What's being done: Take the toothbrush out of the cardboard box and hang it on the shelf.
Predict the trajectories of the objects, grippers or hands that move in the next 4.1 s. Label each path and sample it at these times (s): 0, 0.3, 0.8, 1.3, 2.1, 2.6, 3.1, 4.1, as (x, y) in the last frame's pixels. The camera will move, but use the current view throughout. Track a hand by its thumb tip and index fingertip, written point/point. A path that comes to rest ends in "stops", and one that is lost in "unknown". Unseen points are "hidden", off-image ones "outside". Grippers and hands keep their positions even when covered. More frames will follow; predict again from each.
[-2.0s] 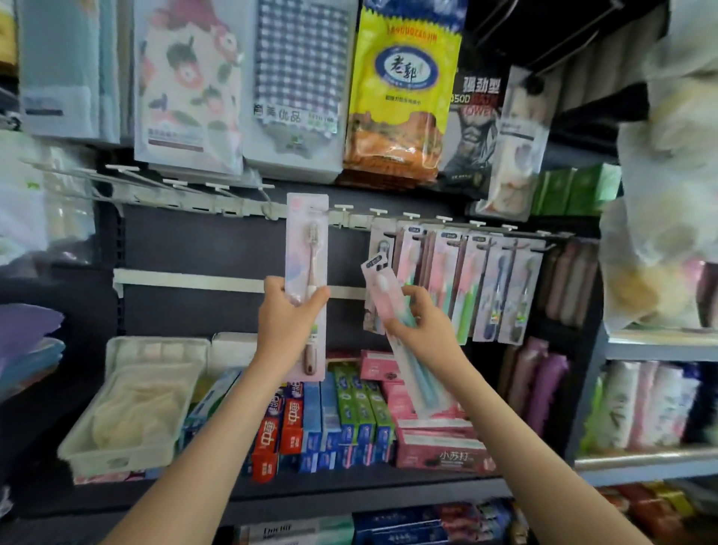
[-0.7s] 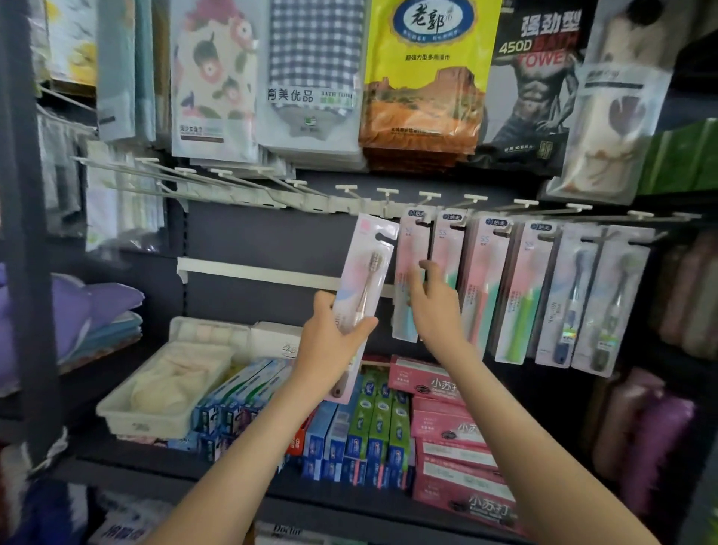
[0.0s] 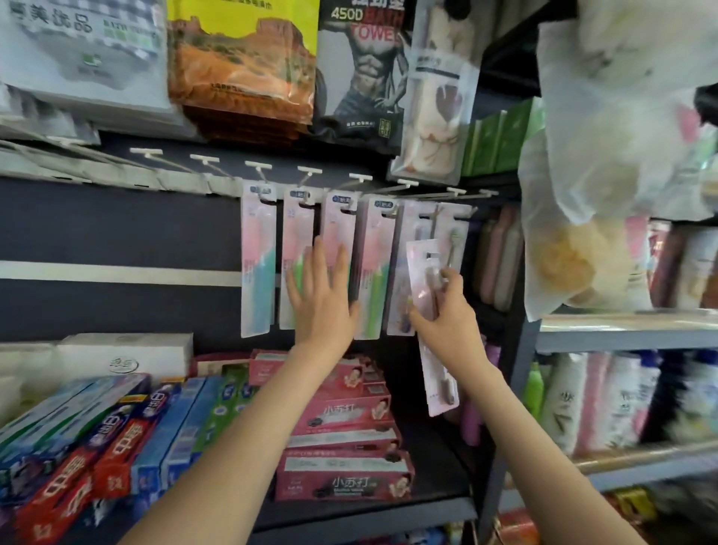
pink pack with grey toothbrush: (432, 326) (408, 296) (429, 278) (413, 272) (420, 285) stops
left hand: (358, 292)/(338, 236) (352, 300)/(343, 238) (381, 309)/(370, 233) (375, 308)/(363, 241) outside outside outside outside
right hand: (408, 304)/(438, 269) (391, 279)/(409, 233) (416, 264)/(443, 220) (404, 253)/(435, 228) outside outside outside outside

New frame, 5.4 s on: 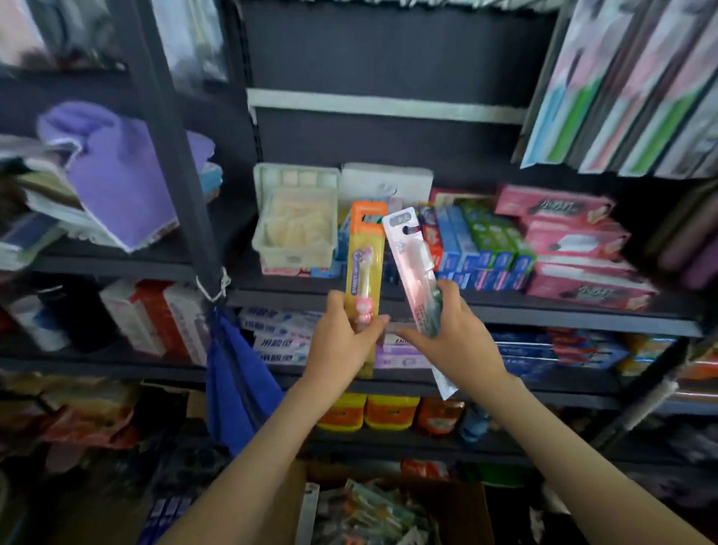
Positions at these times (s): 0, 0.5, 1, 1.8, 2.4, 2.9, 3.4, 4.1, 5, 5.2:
pink pack with teal toothbrush: (558, 90) (558, 90) (558, 90) (558, 90) (558, 90) (558, 90) (558, 90) (558, 90) (558, 90) (554, 75)
pink pack with teal toothbrush: (418, 292) (594, 171) (627, 123) (607, 127) (621, 107) (594, 110) (576, 124) (607, 102) (592, 81) (579, 102)
yellow pack with pink toothbrush: (363, 283) (524, 152) (515, 84) (570, 94) (532, 101) (554, 98) (556, 123) (515, 119) (501, 110) (490, 93)
left hand: (386, 312)/(360, 310) (547, 182)/(518, 181) (538, 106)/(512, 105) (594, 118)/(564, 113) (554, 117)/(524, 116) (575, 119)/(550, 115) (570, 151)/(552, 142) (537, 135)/(515, 134) (520, 125)/(497, 127) (505, 117)/(484, 117)
right hand: (393, 328)/(429, 287) (560, 208)/(627, 125) (611, 147)/(658, 78) (606, 109)/(606, 111) (620, 122)/(638, 87) (598, 101)/(606, 104) (569, 122)/(596, 115) (610, 101)/(632, 77) (552, 103)/(579, 81) (534, 95)/(568, 78)

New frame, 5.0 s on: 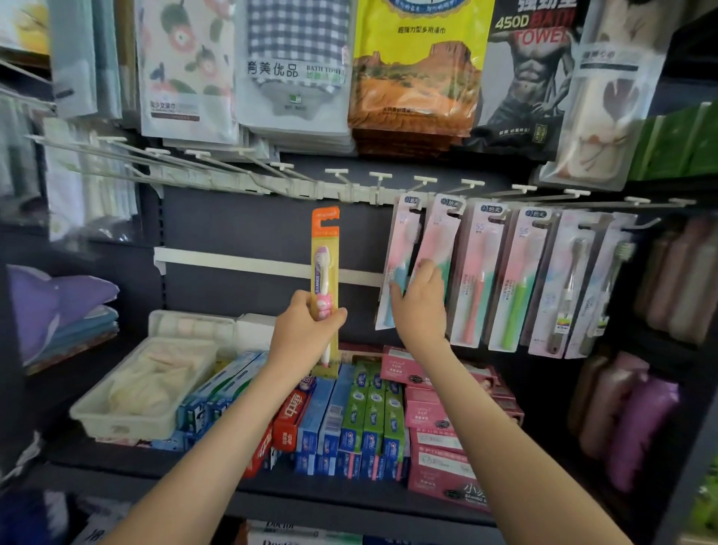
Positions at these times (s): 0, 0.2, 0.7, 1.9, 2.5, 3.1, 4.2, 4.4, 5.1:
pink pack with teal toothbrush: (398, 261) (398, 258) (409, 257) (453, 279) (450, 275) (392, 272) hidden hidden hidden
pink pack with teal toothbrush: (433, 265) (427, 281) (427, 281) (427, 281) (427, 281) (427, 281) hidden hidden hidden
yellow pack with pink toothbrush: (325, 290) (308, 275) (303, 286) (332, 290) (335, 296) (214, 284) (21, 193) (35, 209) (84, 219)
left hand: (343, 305)/(327, 304) (324, 298)/(308, 295) (323, 305)/(305, 302) (358, 310)/(340, 304) (355, 315)/(335, 310) (255, 327)/(244, 294) (4, 214)/outside (6, 215)/outside (3, 213)/outside
right hand: (395, 282)/(419, 265) (385, 273)/(417, 260) (398, 274)/(424, 264) (446, 292)/(476, 278) (428, 275)/(466, 274) (237, 282)/(253, 264) (64, 206)/(81, 160) (80, 221)/(86, 171) (110, 226)/(147, 199)

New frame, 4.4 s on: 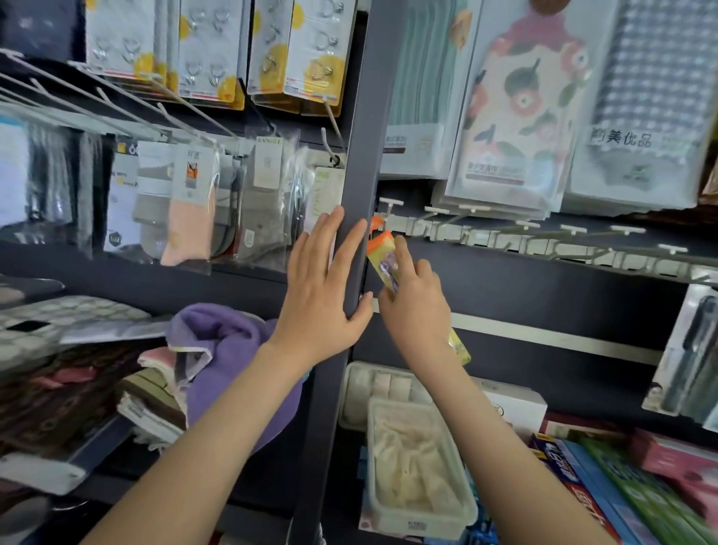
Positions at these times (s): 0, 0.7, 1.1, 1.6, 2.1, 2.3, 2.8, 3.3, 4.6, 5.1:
yellow pack with pink toothbrush: (404, 283) (384, 282) (390, 313) stops
yellow pack with orange toothbrush: hidden hidden hidden hidden hidden hidden hidden outside outside (391, 407)
yellow pack with green toothbrush: hidden hidden hidden hidden outside outside outside outside outside (241, 338)
yellow pack with green toothbrush: hidden hidden hidden hidden hidden hidden outside outside outside (285, 366)
left hand: (368, 287)/(360, 219) (366, 285)/(358, 221) (396, 441)/(387, 393) outside outside outside outside outside outside (276, 364)/(271, 340)
right hand: (388, 285)/(403, 233) (373, 283)/(406, 255) (445, 458)/(459, 404) outside outside outside outside outside outside (360, 382)/(393, 366)

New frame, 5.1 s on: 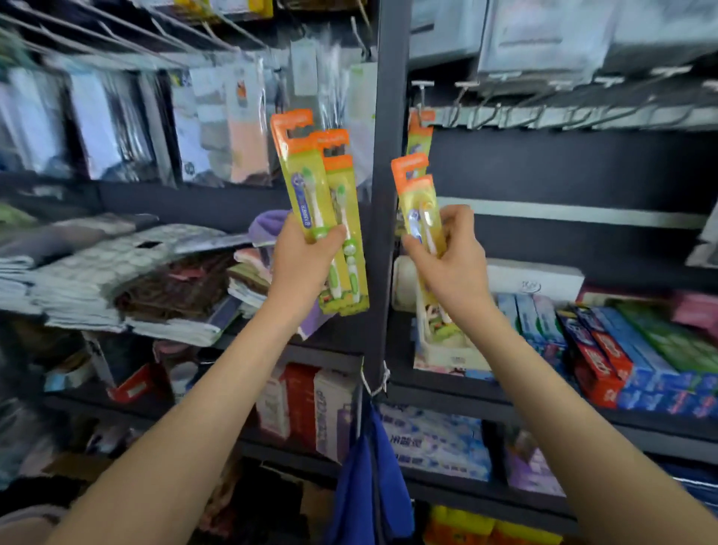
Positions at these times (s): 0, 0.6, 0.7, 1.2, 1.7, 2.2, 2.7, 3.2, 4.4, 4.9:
yellow pack with orange toothbrush: (429, 247) (435, 152) (428, 153) (420, 161) (426, 161) (416, 174) (413, 170) (410, 166) hidden hidden
yellow pack with green toothbrush: (312, 211) (345, 135) (345, 133) (353, 135) (359, 135) (356, 135) (391, 131) (341, 123) (391, 130) (448, 197)
yellow pack with green toothbrush: (347, 228) (379, 161) (377, 160) (381, 169) (384, 172) (383, 172) (428, 166) (455, 202) (407, 174) (407, 174)
left hand: (339, 229)/(334, 213) (371, 162)/(363, 147) (370, 160)/(363, 145) (375, 160)/(367, 142) (376, 159)/(372, 137) (378, 159)/(372, 137) (420, 159)/(425, 142) (371, 146)/(367, 139) (421, 178)/(417, 141) (409, 183)/(401, 111)
right hand: (404, 235)/(430, 222) (434, 162)/(447, 147) (429, 159)/(442, 143) (408, 152)/(425, 151) (416, 167)/(437, 154) (405, 158)/(426, 162) (420, 147)/(412, 160) (442, 179)/(436, 173) (383, 125)/(386, 117) (431, 187)/(438, 163)

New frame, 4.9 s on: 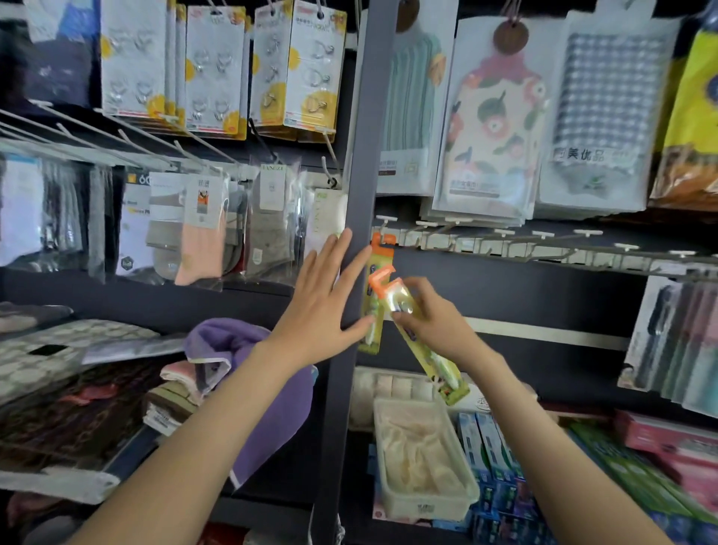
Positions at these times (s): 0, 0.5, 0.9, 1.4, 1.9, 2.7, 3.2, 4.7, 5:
yellow pack with green toothbrush: (417, 335) (387, 301) (378, 294) stops
yellow pack with pink toothbrush: hidden hidden hidden outside outside outside outside (339, 354) (354, 283)
yellow pack with green toothbrush: hidden hidden hidden outside outside outside outside (477, 392) (454, 315)
left hand: (374, 311)/(368, 243) (367, 309)/(367, 244) (367, 321)/(358, 267) outside outside outside outside (371, 416)/(365, 403) (384, 345)/(378, 337)
right hand: (395, 311)/(400, 287) (379, 268)/(392, 261) (386, 316)/(405, 297) outside outside outside outside (455, 394)/(456, 349) (442, 318)/(442, 272)

